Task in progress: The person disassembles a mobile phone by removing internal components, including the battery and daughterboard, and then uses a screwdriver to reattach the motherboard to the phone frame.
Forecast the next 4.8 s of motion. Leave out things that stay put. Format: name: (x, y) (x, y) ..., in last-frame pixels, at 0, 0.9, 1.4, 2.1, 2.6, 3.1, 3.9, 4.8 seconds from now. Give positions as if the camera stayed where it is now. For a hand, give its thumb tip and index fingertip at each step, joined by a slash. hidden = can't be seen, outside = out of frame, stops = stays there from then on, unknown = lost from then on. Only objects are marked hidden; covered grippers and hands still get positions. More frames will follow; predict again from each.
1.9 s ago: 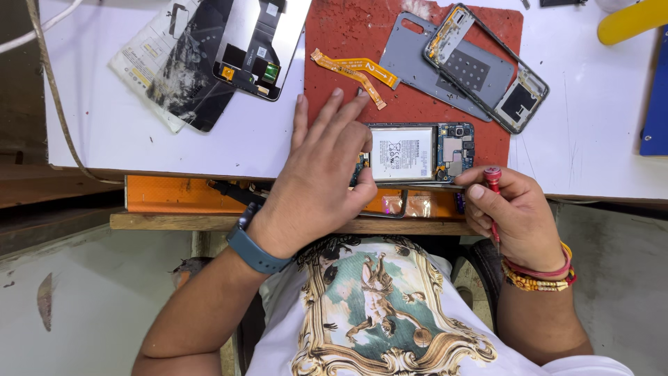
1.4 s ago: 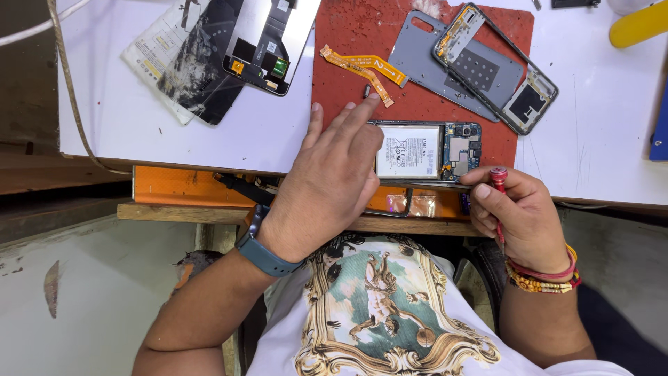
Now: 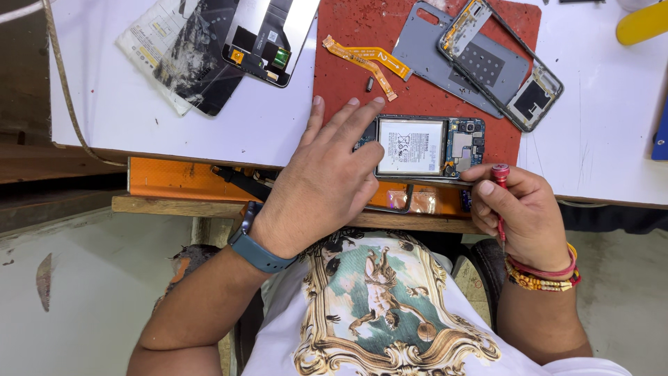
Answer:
red precision screwdriver: (500, 196) (446, 129) (431, 128) (411, 134) hidden hidden hidden (386, 136)
left hand: (370, 175)/(366, 162) (369, 188)/(363, 155) stops
right hand: (487, 185)/(470, 176) (425, 140)/(437, 126) (411, 136)/(418, 119) (408, 142)/(415, 131) (385, 138)/(415, 129) (402, 138)/(420, 132) (391, 150)/(409, 124) (395, 146)/(399, 120)

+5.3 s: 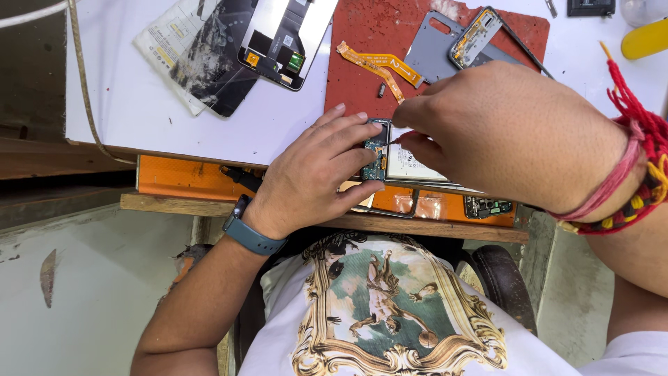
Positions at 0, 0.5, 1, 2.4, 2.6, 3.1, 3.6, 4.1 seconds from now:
red precision screwdriver: (407, 138) (421, 132) (428, 101) (407, 152) (404, 152) (393, 154) hidden hidden
left hand: (379, 187)/(370, 161) (379, 186)/(370, 159) (382, 188)/(373, 152) (388, 190)/(373, 132) stops
right hand: (413, 144)/(428, 133) (427, 138)/(435, 125) (434, 107)/(427, 92) (416, 159)/(425, 145) (414, 156)/(434, 147) (409, 151)/(443, 152) (434, 161)/(436, 155) (430, 167)/(423, 147)

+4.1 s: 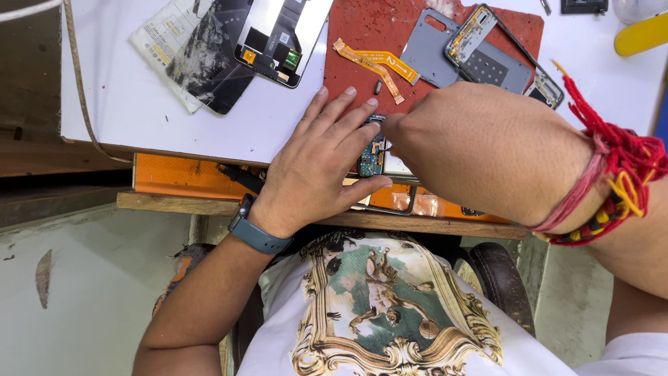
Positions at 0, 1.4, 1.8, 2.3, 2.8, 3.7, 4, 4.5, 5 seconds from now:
red precision screwdriver: hidden (404, 147) (409, 148) (395, 147) (396, 148) (387, 158) (359, 169) (398, 107) (442, 86)
left hand: (388, 183)/(377, 124) (390, 183)/(375, 127) (390, 184)/(376, 130) (388, 182)/(377, 138) (385, 177)/(378, 144) (385, 203)/(338, 54) (383, 204)/(335, 63) (386, 196)/(342, 69) (382, 191)/(369, 80)
right hand: (431, 162)/(424, 143) (420, 154)/(420, 134) (424, 159)/(412, 136) (434, 157)/(415, 142) (429, 155)/(421, 144) (399, 166)/(400, 146) (389, 173)/(383, 151) (407, 118)/(412, 91) (437, 103)/(438, 85)

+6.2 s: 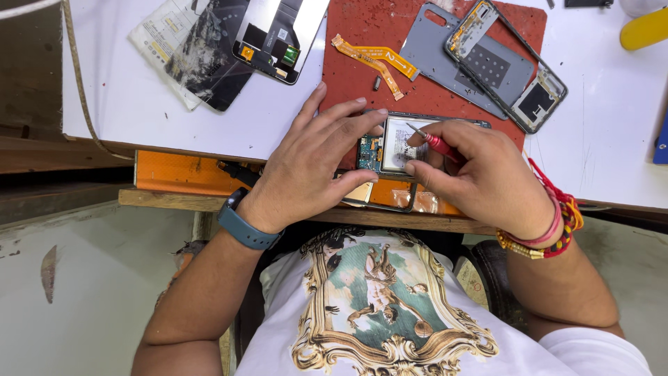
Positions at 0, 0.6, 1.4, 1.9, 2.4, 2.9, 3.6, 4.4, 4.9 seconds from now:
red precision screwdriver: (443, 147) (487, 158) (561, 181) (551, 187) (509, 193) (502, 194) (505, 193) (418, 213) (404, 220)
small blue-green daughterboard: (367, 154) (368, 150) (367, 111) (377, 84) stops
left hand: (374, 181)/(383, 112) (371, 181)/(376, 93) (375, 140)/(376, 55) (380, 148)/(389, 114) (378, 178)/(391, 151) (380, 178)/(389, 152) (382, 179)/(390, 148) (380, 181)/(387, 149) (377, 182)/(385, 147)
right hand: (412, 171)/(420, 141) (449, 177)/(455, 152) (520, 189)/(527, 167) (514, 197)/(519, 174) (491, 215)/(492, 170) (469, 199)/(481, 175) (478, 186)/(485, 177) (423, 220)/(414, 198) (403, 215)/(388, 192)

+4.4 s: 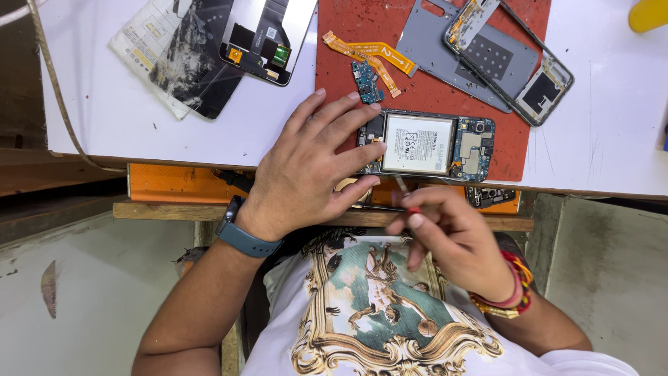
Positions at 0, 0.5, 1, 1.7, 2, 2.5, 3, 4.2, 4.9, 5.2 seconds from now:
red precision screwdriver: (414, 212) (400, 220) (399, 221) (386, 203) (406, 201) (450, 172) (501, 120) (360, 90) (350, 106) (387, 95)
right hand: (419, 219)/(410, 198) (399, 215)/(383, 191) (396, 222)/(383, 189) (379, 211)/(373, 179) (402, 206)/(395, 175) (451, 174)/(452, 139) (457, 149)/(464, 137) (376, 106)/(358, 69) (372, 120)/(368, 98) (383, 110)/(376, 85)

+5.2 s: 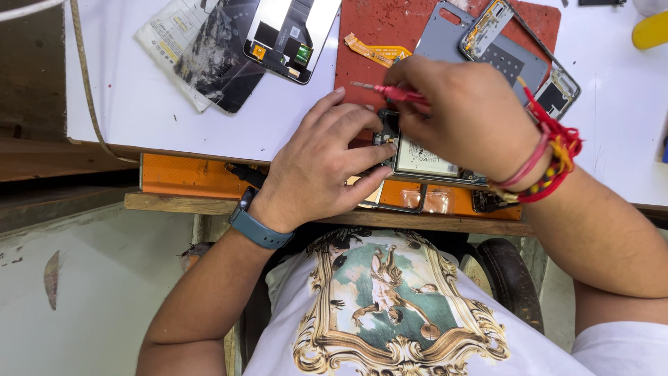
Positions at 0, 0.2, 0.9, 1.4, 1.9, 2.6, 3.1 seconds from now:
right hand: (400, 110)/(395, 86) (407, 112)/(413, 92) (402, 119)/(412, 107) (399, 119)/(409, 108) (406, 124)/(413, 100) (400, 117)/(407, 105) (400, 118)/(401, 100)

